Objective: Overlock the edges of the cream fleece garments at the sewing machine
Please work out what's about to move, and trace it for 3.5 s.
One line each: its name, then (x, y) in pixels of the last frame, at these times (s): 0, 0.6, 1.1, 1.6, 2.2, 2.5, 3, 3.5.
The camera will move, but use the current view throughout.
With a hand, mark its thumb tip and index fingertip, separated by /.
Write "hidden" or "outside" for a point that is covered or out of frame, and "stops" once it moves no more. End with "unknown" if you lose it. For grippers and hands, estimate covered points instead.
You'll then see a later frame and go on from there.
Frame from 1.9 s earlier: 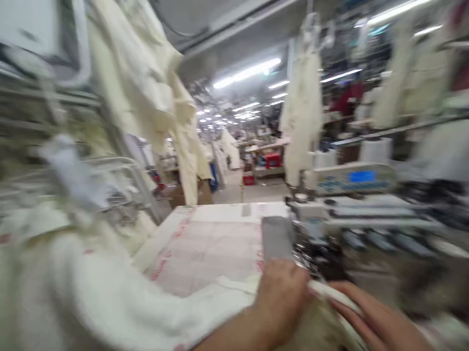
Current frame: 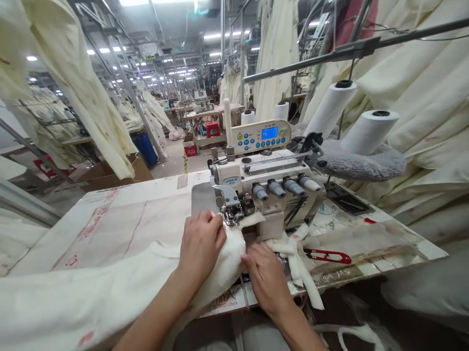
cream fleece garment: (121, 297) (141, 274) (141, 278) (130, 292) (148, 278) (140, 288) (125, 297) (121, 285)
left hand: (220, 225)/(220, 230) (225, 225)/(220, 233) (230, 277)/(238, 267) (239, 263)/(244, 251) (242, 286)/(246, 262) (244, 280)/(249, 266) (238, 288)/(246, 280) (214, 216)/(213, 215)
right hand: (244, 254)/(246, 269) (246, 248)/(252, 270) (245, 264)/(236, 269) (244, 267)/(242, 284) (238, 273)/(238, 263) (244, 276)/(243, 283) (253, 282)/(243, 276) (259, 269)/(249, 271)

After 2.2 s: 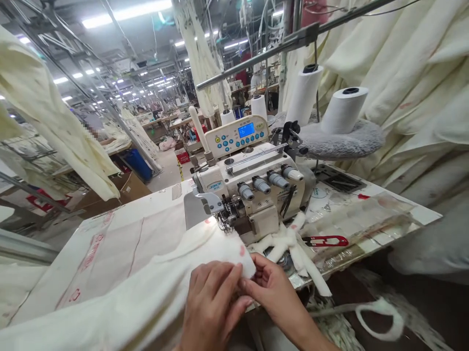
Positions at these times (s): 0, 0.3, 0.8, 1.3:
cream fleece garment: (143, 302) (136, 315) (119, 328) (117, 315)
left hand: (242, 290)/(242, 265) (243, 283)/(246, 267) (237, 294)/(242, 284) (207, 223)/(206, 222)
right hand: (237, 278)/(236, 266) (244, 279)/(244, 287) (252, 284)/(241, 279) (256, 269)/(247, 273)

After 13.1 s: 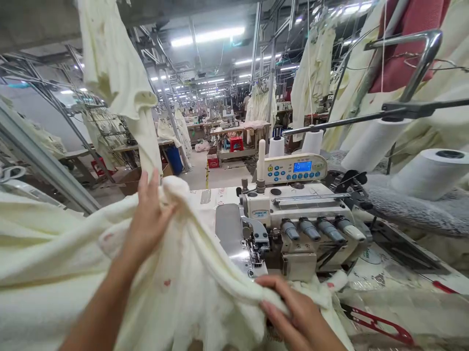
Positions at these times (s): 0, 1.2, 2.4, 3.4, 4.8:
cream fleece garment: (139, 283) (143, 300) (145, 309) (141, 314) (139, 305)
left hand: (178, 205)/(172, 181) (248, 262)/(248, 270) (247, 261)/(246, 262) (265, 340)/(273, 341) (251, 331)/(267, 300)
right hand: (264, 296)/(253, 285) (272, 261)/(270, 270) (262, 304)/(264, 316) (274, 343)/outside (295, 324)/(279, 321)

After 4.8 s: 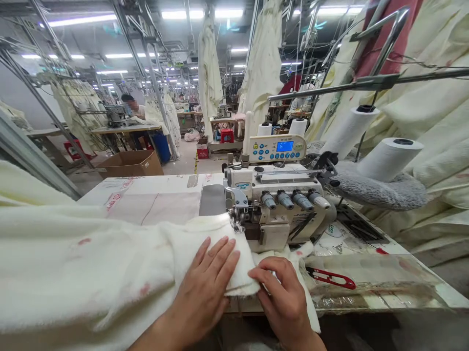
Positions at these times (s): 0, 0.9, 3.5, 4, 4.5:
cream fleece garment: (117, 268) (108, 257) outside stops
left hand: (226, 285)/(243, 259) (215, 208)/(225, 204) unknown
right hand: (265, 275)/(252, 273) (223, 288)/(235, 260) unknown

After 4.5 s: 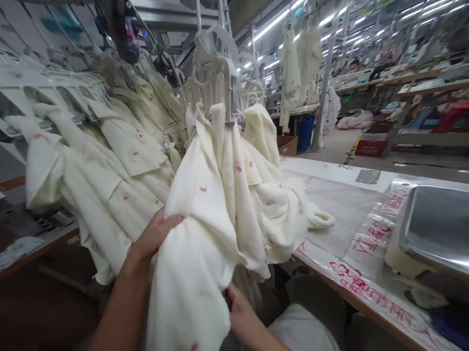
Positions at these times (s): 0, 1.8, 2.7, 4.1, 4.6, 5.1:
cream fleece garment: (202, 229) (287, 213) (345, 214) (332, 216) (343, 213) (360, 212)
left hand: (186, 210)/(185, 204) (273, 226)/(275, 170) (375, 156)/(380, 145) outside outside outside
right hand: (212, 307)/(208, 282) (361, 273)/(348, 238) outside outside outside outside

